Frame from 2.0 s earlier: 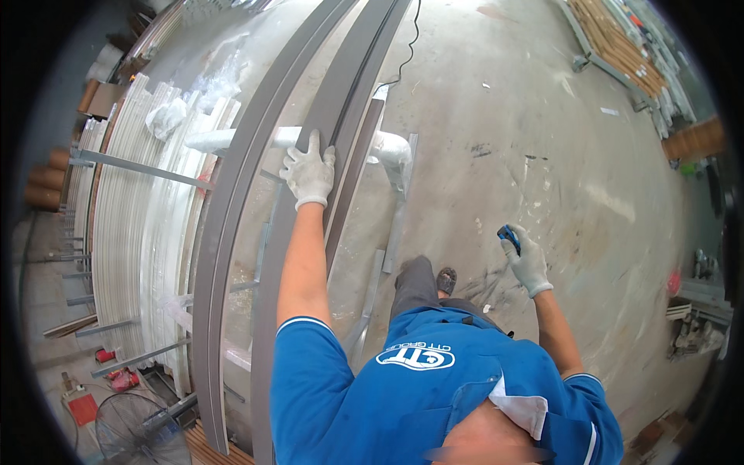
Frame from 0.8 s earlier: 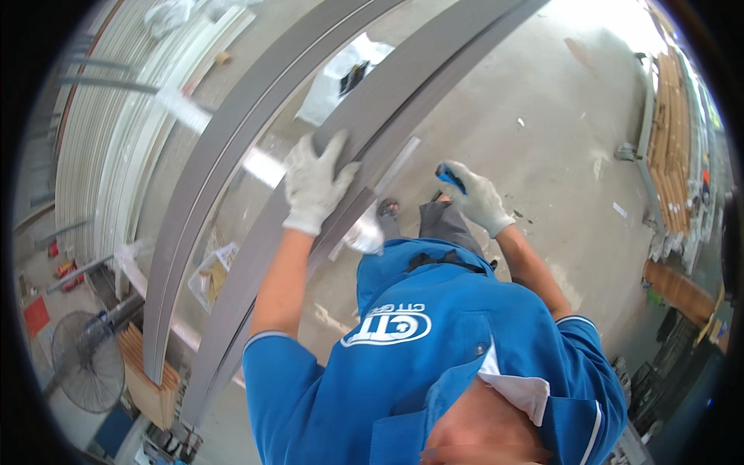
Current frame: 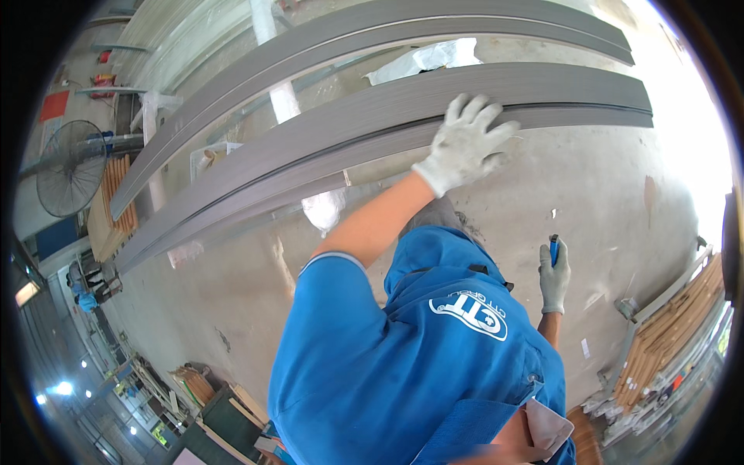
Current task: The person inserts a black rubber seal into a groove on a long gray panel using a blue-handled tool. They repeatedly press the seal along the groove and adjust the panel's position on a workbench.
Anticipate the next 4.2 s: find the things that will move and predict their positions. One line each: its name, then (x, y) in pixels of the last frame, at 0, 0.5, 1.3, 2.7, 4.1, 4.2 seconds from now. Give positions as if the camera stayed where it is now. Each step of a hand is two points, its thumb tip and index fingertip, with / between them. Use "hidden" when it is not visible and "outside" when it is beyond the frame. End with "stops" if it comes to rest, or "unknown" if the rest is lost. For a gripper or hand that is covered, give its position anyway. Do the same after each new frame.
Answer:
blue utility knife: (553, 250) (527, 181) (474, 165) (386, 157) (370, 165) (359, 169)
left hand: (505, 161)/(516, 127) (318, 166)/(295, 126) (343, 159)/(338, 118) (344, 157)/(345, 114) (351, 128)/(347, 108) (353, 123)/(348, 107)
right hand: (543, 247)/(553, 239) (511, 180)/(524, 168) (457, 167)/(471, 150) (371, 160)/(371, 153) (364, 175)/(365, 153) (359, 178)/(356, 160)

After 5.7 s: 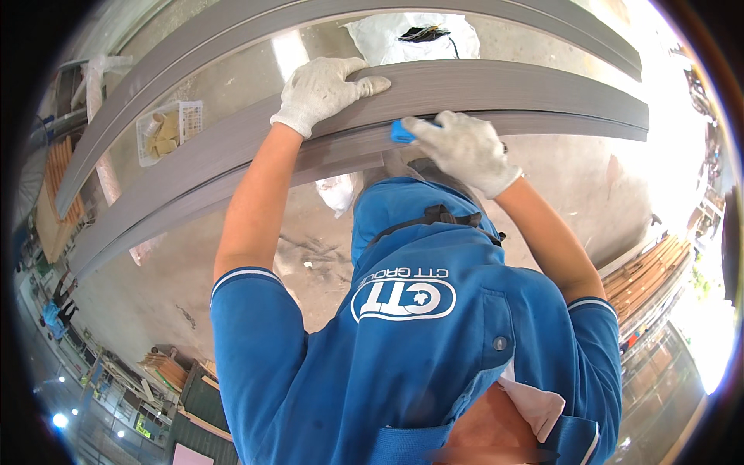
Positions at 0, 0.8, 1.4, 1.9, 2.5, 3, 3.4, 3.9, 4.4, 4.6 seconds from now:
blue utility knife: (414, 131) (377, 138) (640, 191) (619, 206) (652, 173) (637, 148) (602, 127) (644, 114) (665, 114) (668, 107)
long black rubber seal: hidden hidden hidden (638, 152) (613, 124) (620, 141) (648, 153) (658, 155) (700, 173) (695, 153)
left hand: (389, 89)/(362, 70) (375, 86)/(355, 75) (553, 141)/(555, 104) (622, 204)/(614, 209) (609, 136)/(594, 121) (610, 146)/(605, 156) (638, 160)/(631, 162) (650, 149)/(642, 147) (699, 183)/(692, 184) (721, 204)/(718, 202)
right hand: (420, 143)/(411, 123) (388, 149)/(385, 138) (652, 186)/(654, 175) (624, 214)/(636, 203) (656, 183)/(644, 176) (644, 159)/(642, 150) (621, 132)/(619, 129) (645, 123)/(640, 123) (662, 126)/(654, 124) (664, 154)/(658, 145)

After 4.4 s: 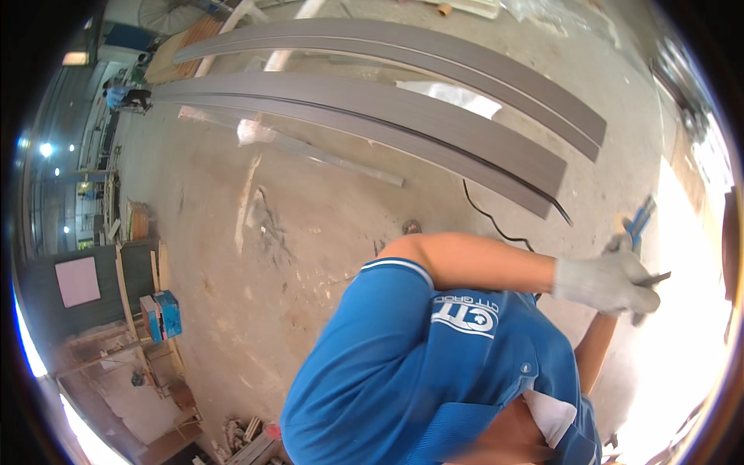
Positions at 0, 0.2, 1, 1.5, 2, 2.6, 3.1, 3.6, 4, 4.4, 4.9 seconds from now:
blue utility knife: (638, 221) (639, 200) (626, 93) (333, 4) (278, 35) (424, 28) (413, 25) (368, 24) (355, 46) (357, 63) (357, 71)
long gray grooved panel: (325, 35) (325, 35) (325, 35) (325, 35) (325, 35) (304, 41) (298, 43) (276, 53) (265, 74) (274, 92) (291, 101)
long black rubber seal: (653, 280) (637, 217) (484, 20) (309, 12) (294, 50) (283, 84) (291, 84) hidden hidden hidden hidden
left hand: (648, 307)/(634, 314) (688, 327)/(682, 326) (284, 2)/(307, 6) (205, 52)/(215, 51) (240, 73)/(252, 72) (255, 53)/(266, 58) (256, 46)/(266, 44) (232, 58)/(242, 56) (214, 80)/(223, 77) (218, 91)/(228, 88) (213, 95)/(221, 104)
right hand: (626, 237)/(616, 237) (595, 259)/(592, 245) (609, 107)/(614, 112) (323, 24)/(334, 11) (278, 43)/(287, 34) (418, 32)/(428, 43) (401, 31)/(418, 40) (344, 37)/(380, 45) (336, 60)/(362, 64) (343, 75)/(361, 77) (345, 82)/(360, 83)

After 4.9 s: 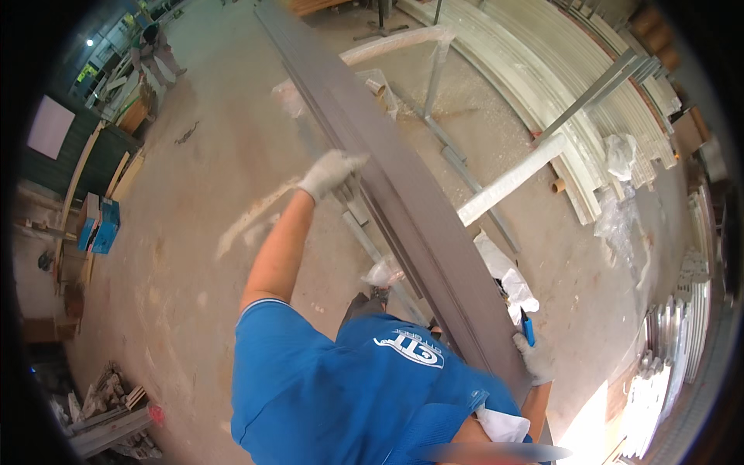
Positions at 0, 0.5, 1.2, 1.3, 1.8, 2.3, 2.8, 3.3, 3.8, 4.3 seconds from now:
blue utility knife: (528, 329) (591, 324) (535, 366) (536, 362) (548, 345) (580, 356) (448, 305) (350, 104) (412, 35) (350, 37)
long gray grooved panel: (409, 203) (432, 218) (392, 240) (388, 236) (427, 114) stops
long black rubber seal: hidden hidden (444, 220) (444, 227) (564, 259) (538, 338) (390, 255) (224, 145) (253, 72) (244, 57)
left hand: (368, 155)/(363, 173) (455, 196)/(441, 192) (444, 220)/(438, 203) (442, 219)/(433, 202) (553, 243)/(554, 232) (543, 333)/(541, 322) (341, 283)/(352, 257) (169, 174)/(179, 176) (181, 110)/(189, 117) (200, 68)/(202, 65)
right hand: (516, 336)/(517, 331) (572, 323)/(574, 321) (538, 362)/(548, 358) (538, 362)/(546, 354) (555, 348)/(561, 331) (578, 346)/(584, 338) (439, 285)/(449, 257) (334, 108)/(342, 91) (400, 35)/(414, 28) (344, 41)/(353, 36)

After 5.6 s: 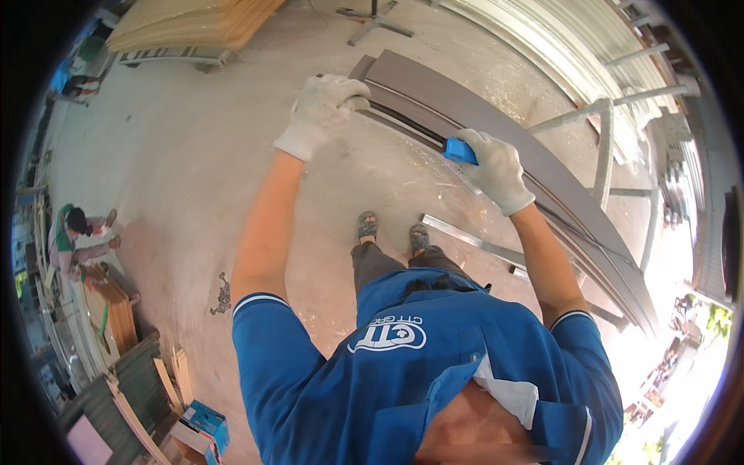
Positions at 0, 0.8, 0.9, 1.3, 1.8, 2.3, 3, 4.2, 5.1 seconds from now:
blue utility knife: (462, 151) (402, 94) (394, 88) (388, 88) (388, 87) (461, 117) (407, 99) (475, 148) (469, 154)
long black rubber seal: (537, 186) (538, 170) (371, 87) (367, 86) (539, 171) (547, 180) (541, 178) (537, 170) (536, 185)
left hand: (364, 103)/(362, 94) (365, 88)/(364, 79) (365, 89)/(364, 79) (363, 91)/(364, 81) (365, 89)/(363, 81) (362, 89)/(359, 80) (363, 92)/(366, 77) (392, 105)/(418, 79) (420, 124)/(427, 99)
right hand: (461, 161)/(458, 142) (403, 99)/(391, 63) (398, 96)/(380, 62) (392, 98)/(379, 72) (388, 97)/(386, 68) (445, 123)/(453, 90) (410, 109)/(403, 71) (467, 151)/(483, 137) (471, 162)/(482, 152)

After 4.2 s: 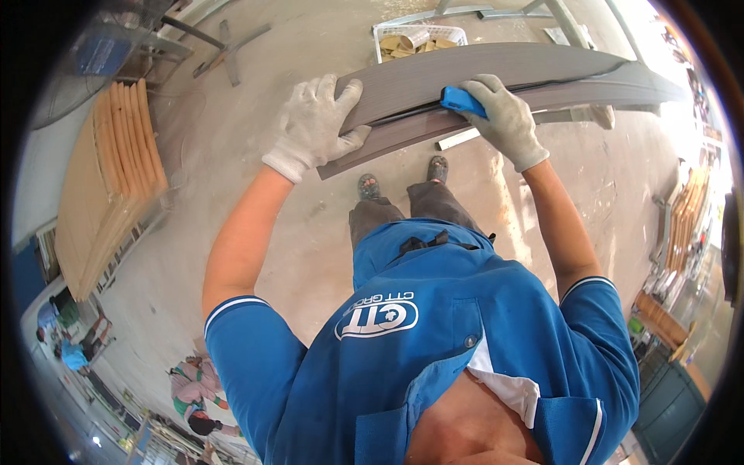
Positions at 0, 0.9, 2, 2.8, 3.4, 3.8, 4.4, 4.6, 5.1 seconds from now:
blue utility knife: (464, 102) (459, 107) (347, 153) (356, 146) (319, 160) (400, 131) (523, 103) (422, 127) (580, 83)
long black rubber seal: (535, 85) (540, 94) (519, 90) (519, 90) (519, 90) (519, 90) (518, 90) (524, 90) (550, 85)
left hand: (359, 130)/(353, 86) (400, 124)/(381, 95) (418, 113)/(415, 52) (418, 114)/(413, 52) (415, 114)/(406, 56) (407, 83)/(398, 55) (398, 79)/(390, 58) (398, 77)/(390, 57) (401, 94)/(391, 56)
right hand: (460, 110)/(461, 86) (467, 113)/(468, 96) (375, 157)/(368, 146) (377, 151)/(363, 137) (342, 163)/(336, 157) (411, 138)/(409, 125) (521, 110)/(520, 92) (431, 140)/(428, 121) (559, 73)/(559, 91)

